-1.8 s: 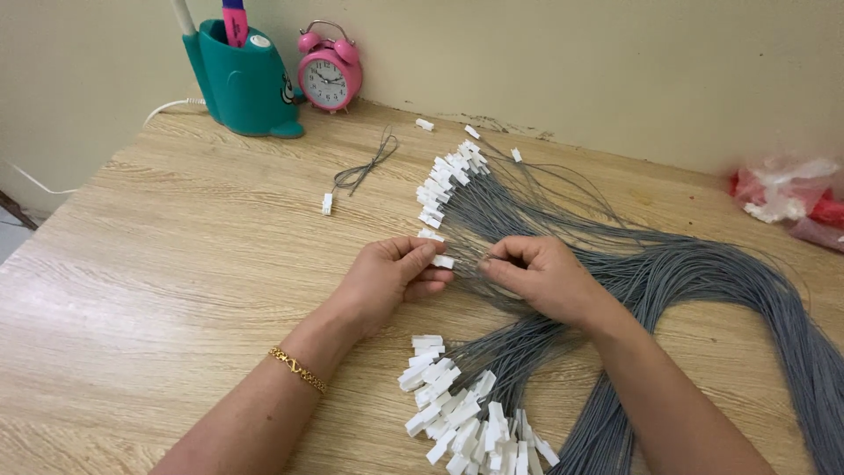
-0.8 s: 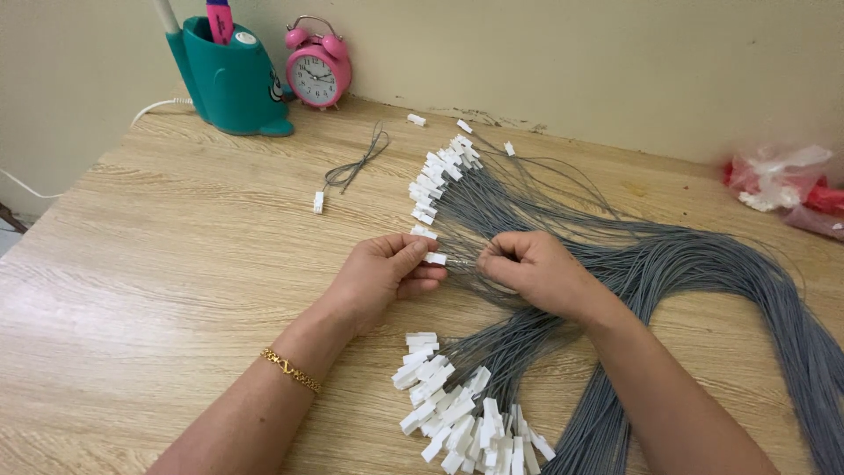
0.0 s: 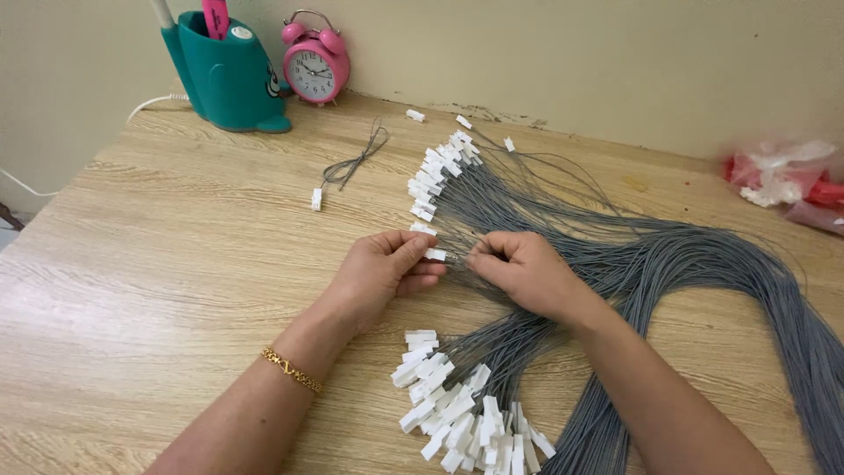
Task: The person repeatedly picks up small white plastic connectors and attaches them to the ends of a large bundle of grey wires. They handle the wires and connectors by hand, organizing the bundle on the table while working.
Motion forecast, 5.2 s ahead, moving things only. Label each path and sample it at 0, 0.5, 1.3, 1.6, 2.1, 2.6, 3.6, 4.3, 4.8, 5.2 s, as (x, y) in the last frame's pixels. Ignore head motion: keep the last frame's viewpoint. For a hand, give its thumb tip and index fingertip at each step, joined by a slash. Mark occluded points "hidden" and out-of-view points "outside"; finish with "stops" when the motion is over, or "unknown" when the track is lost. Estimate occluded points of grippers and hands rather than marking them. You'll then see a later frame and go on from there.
white plastic connector with grey wires: (421, 336) (421, 336) (421, 336) (421, 336) (421, 336) (414, 257) (439, 255) (435, 256) (434, 259) (428, 252)
left hand: (424, 238)/(435, 242) (425, 237)/(435, 240) (428, 241)/(436, 243) (430, 242)/(438, 245) (428, 248)/(432, 234) (404, 219)/(437, 232) (438, 248)/(442, 247) (433, 241)/(438, 252) (436, 245)/(438, 253) (431, 255)/(441, 242)
right hand: (474, 264)/(478, 278) (468, 265)/(473, 278) (456, 262)/(461, 270) (454, 264)/(456, 271) (456, 339)/(458, 336) (471, 274)/(478, 285) (462, 248)/(454, 256) (468, 252)/(459, 250) (468, 252)/(461, 255) (474, 250)/(468, 258)

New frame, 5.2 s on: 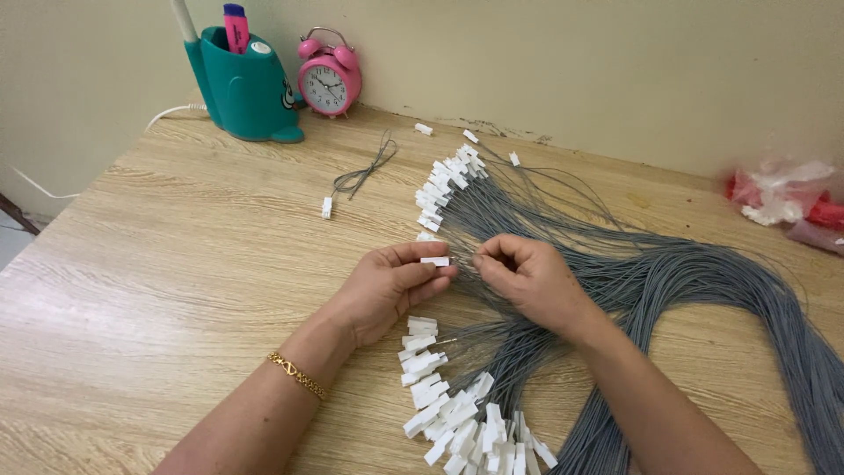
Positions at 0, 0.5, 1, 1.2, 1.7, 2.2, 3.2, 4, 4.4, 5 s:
white plastic connector with grey wires: hidden hidden hidden hidden hidden (423, 327) (423, 327) (433, 303) (422, 322) (423, 321)
left hand: (438, 265)/(447, 252) (430, 249)/(442, 254) (433, 250)/(445, 259) (435, 250)/(443, 259) (441, 252)/(447, 265) (440, 255)/(446, 267) (436, 250)/(433, 248) (437, 256)/(440, 253) (437, 259)/(441, 257) (441, 266)/(443, 262)
right hand: (480, 261)/(473, 268) (481, 265)/(480, 274) (480, 267)/(477, 273) (473, 270)/(474, 277) (463, 263)/(465, 275) (465, 269)/(462, 279) (460, 346)/(469, 335) (476, 314)/(479, 316) (465, 341)/(468, 337) (463, 350)/(472, 340)

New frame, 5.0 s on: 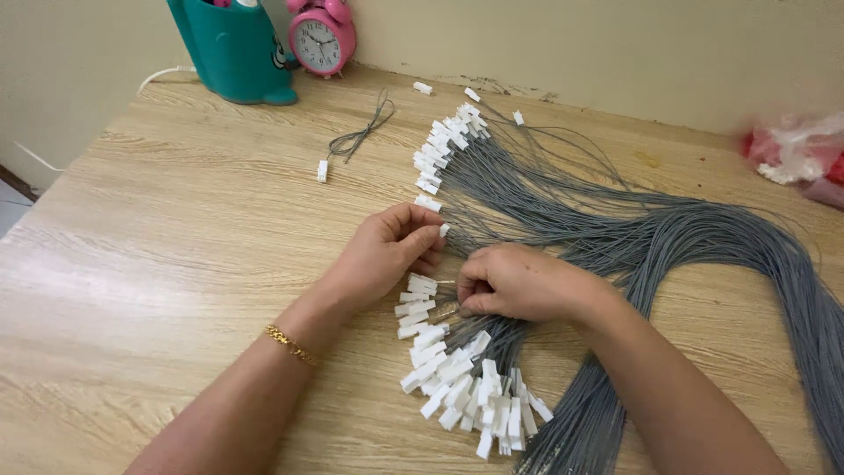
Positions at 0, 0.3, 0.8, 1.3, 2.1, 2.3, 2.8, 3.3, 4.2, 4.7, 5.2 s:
white plastic connector with grey wires: (422, 284) (420, 285) (424, 278) (432, 271) (430, 276) (430, 278) (430, 285) (427, 298) (433, 241) (440, 224) (438, 221)
left hand: (439, 228)/(442, 224) (424, 271)/(431, 258) (423, 289)/(433, 273) (429, 269)/(440, 266) (427, 265)/(435, 265) (429, 270)/(436, 269) (432, 276)/(436, 280) (442, 282)/(441, 284) (421, 244)/(431, 228) (433, 201)/(449, 213) (426, 198)/(445, 209)
right hand: (462, 312)/(471, 302) (469, 282)/(478, 281) (532, 191)/(529, 200) (506, 221)/(503, 234) (503, 293)/(503, 286) (509, 299)/(510, 291) (507, 292)/(515, 291) (501, 289)/(505, 292) (519, 228)/(508, 237) (492, 218)/(487, 229) (488, 225)/(483, 234)

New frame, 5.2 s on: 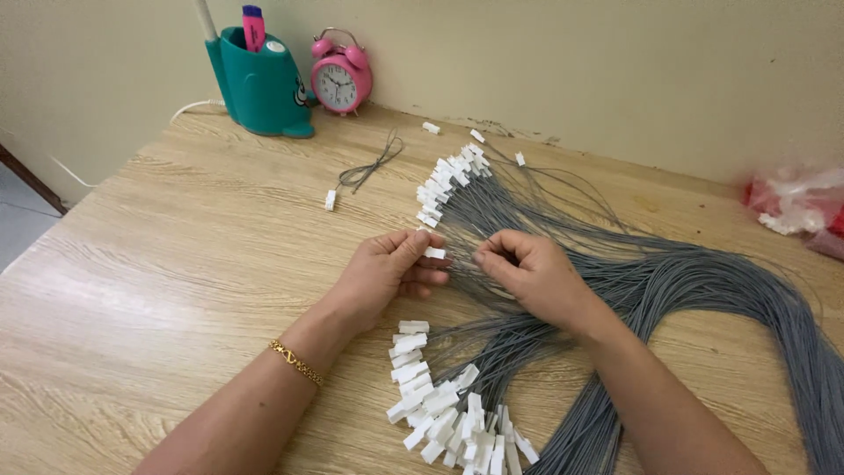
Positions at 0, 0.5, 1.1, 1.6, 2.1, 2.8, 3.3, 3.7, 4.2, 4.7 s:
left hand: (424, 230)/(443, 241) (425, 232)/(444, 243) (427, 233)/(444, 244) (434, 238)/(447, 248) (436, 241)/(447, 250) (435, 241)/(448, 249) (437, 243)/(446, 251) (435, 244)/(446, 252) (440, 257)/(449, 245) (441, 257)/(447, 244)
right hand: (483, 259)/(478, 268) (482, 259)/(484, 277) (478, 261)/(485, 283) (467, 268)/(471, 281) (465, 266)/(466, 276) (463, 265)/(463, 270) (460, 262)/(463, 270) (457, 268)/(461, 272) (468, 260)/(465, 266) (470, 260)/(472, 276)

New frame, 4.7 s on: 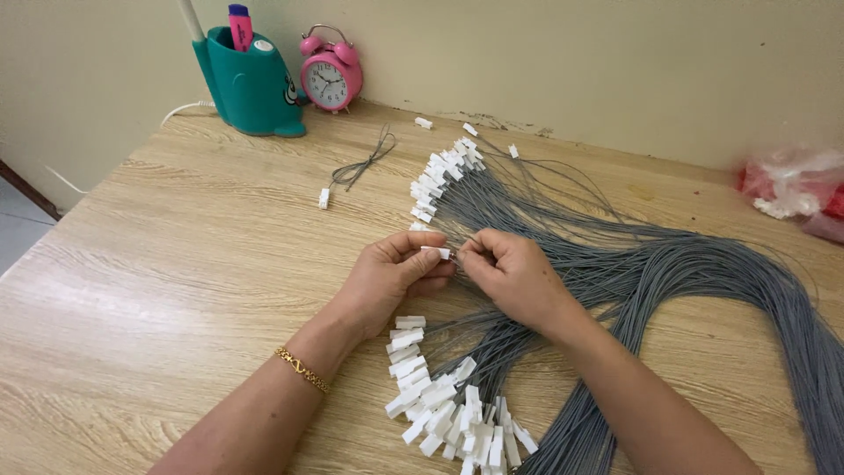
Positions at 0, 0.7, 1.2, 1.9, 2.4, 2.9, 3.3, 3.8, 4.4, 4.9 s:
white plastic connector with grey wires: (410, 322) (410, 322) (410, 322) (410, 322) (429, 246) stops
left hand: (436, 252)/(442, 240) (440, 261)/(447, 250) (439, 256)/(446, 246) (427, 249)/(428, 232) stops
right hand: (464, 255)/(466, 270) (462, 262)/(463, 270) (460, 257)/(464, 262) (451, 325)/(463, 322) (473, 267)/(472, 277) (468, 249)/(455, 250) (470, 254)/(461, 258) (477, 248)/(468, 259) (480, 247)/(469, 267) (477, 253)/(478, 272)

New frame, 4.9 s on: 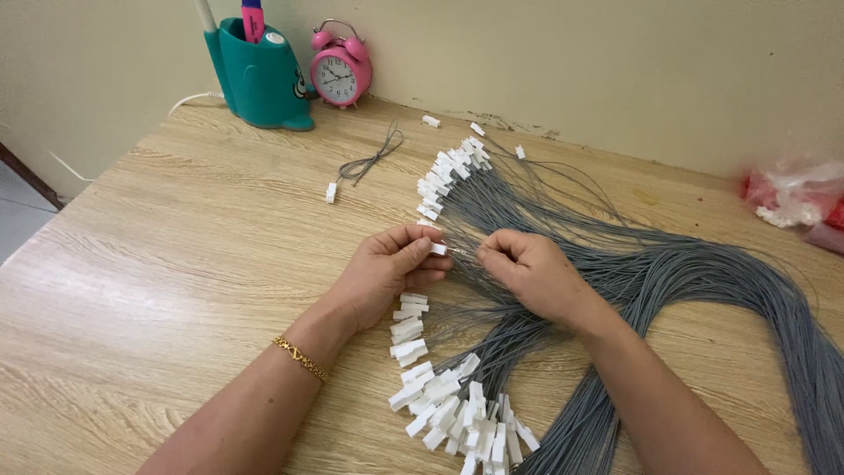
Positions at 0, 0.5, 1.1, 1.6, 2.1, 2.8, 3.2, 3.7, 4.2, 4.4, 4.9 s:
white plastic connector with grey wires: hidden hidden hidden hidden hidden (415, 299) (415, 299) (415, 299) (426, 261) (434, 238) hidden
right hand: (484, 250)/(484, 269) (485, 250)/(482, 267) (466, 261)/(468, 270) (465, 259)/(463, 265) (461, 259)/(460, 262) (458, 309)/(466, 308) (460, 312)/(468, 308) (459, 311)/(467, 305) (479, 273)/(489, 276) (492, 259)/(505, 274) (655, 332)/(630, 376)

